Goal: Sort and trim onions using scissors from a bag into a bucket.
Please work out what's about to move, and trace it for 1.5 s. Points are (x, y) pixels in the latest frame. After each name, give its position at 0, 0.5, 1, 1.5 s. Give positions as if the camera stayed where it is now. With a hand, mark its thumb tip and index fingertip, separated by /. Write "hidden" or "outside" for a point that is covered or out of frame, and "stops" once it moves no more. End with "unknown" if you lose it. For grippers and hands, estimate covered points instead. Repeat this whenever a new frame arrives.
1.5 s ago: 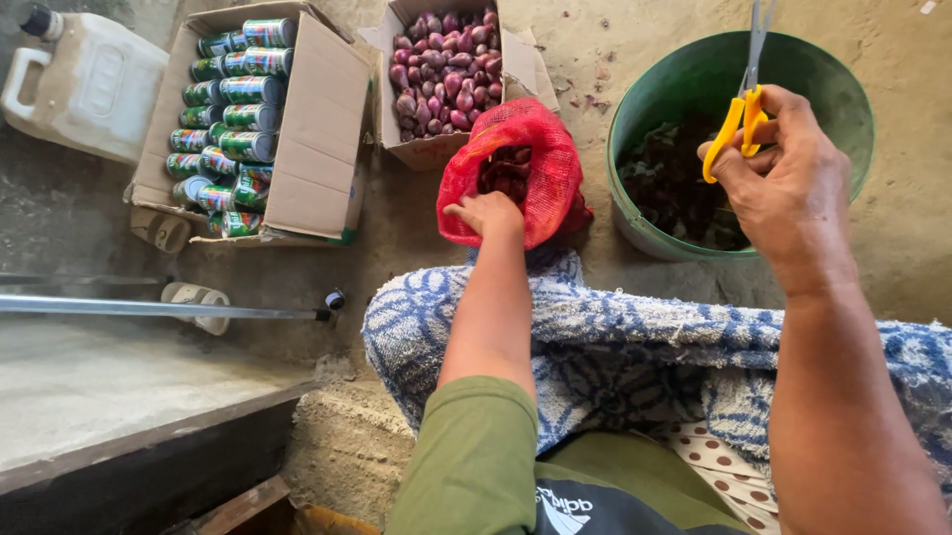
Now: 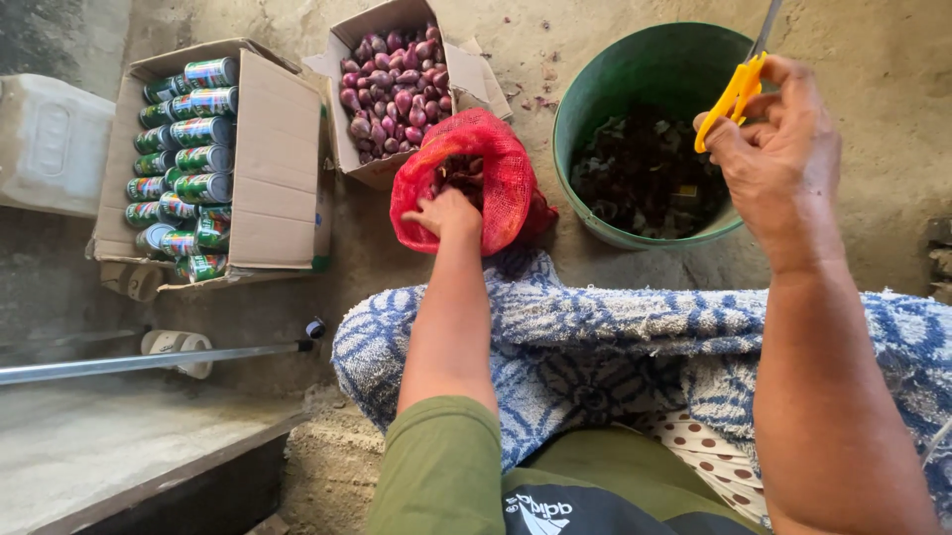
yellow-handled scissors: (748, 71) (669, 93) (682, 92) (669, 90)
red onion with dry roots: hidden (556, 110) (622, 72) (609, 67)
left hand: (461, 204)/(450, 199) (539, 109)/(553, 100) (608, 87)/(613, 47) (592, 77)/(609, 67)
right hand: (705, 118)/(749, 73) (661, 154)/(693, 89) (669, 153)/(698, 89) (661, 150)/(687, 88)

